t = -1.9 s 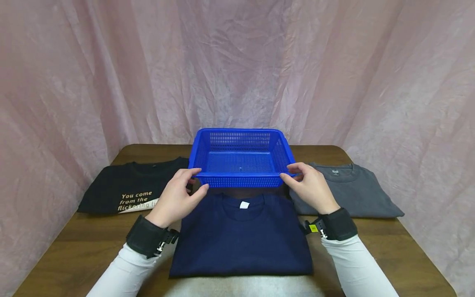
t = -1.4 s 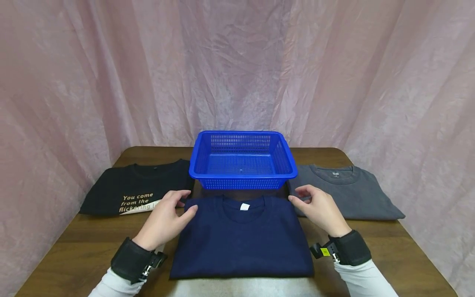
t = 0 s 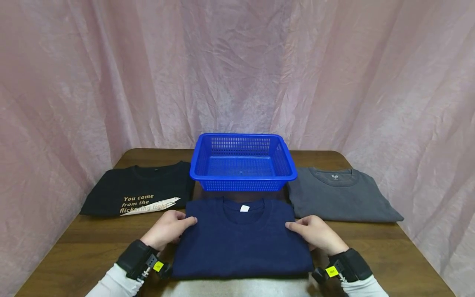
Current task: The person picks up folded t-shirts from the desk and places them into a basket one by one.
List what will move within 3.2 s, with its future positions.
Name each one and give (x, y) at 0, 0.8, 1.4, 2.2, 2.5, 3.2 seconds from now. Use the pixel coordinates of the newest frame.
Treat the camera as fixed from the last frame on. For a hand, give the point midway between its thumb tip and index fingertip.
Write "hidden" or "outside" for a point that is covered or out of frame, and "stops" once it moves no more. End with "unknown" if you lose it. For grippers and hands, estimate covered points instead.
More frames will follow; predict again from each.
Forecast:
navy blue folded t-shirt: (242, 238) (242, 239) (243, 231) (245, 222) (248, 217) (248, 200)
left hand: (195, 222) (197, 223) (194, 213) (190, 200) (190, 197) (192, 183)
right hand: (284, 229) (282, 227) (289, 215) (295, 207) (298, 202) (296, 189)

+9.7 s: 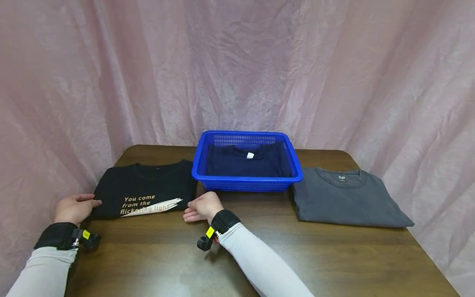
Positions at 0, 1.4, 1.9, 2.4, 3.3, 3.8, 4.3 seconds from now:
black printed folded t-shirt: (142, 189) (138, 226) (140, 227) (141, 224) (134, 222) (129, 213) hidden
left hand: (93, 198) (79, 232) (87, 217) (97, 216) unknown
right hand: (186, 205) (194, 233) (188, 213) (183, 215) (180, 211) (184, 201) unknown

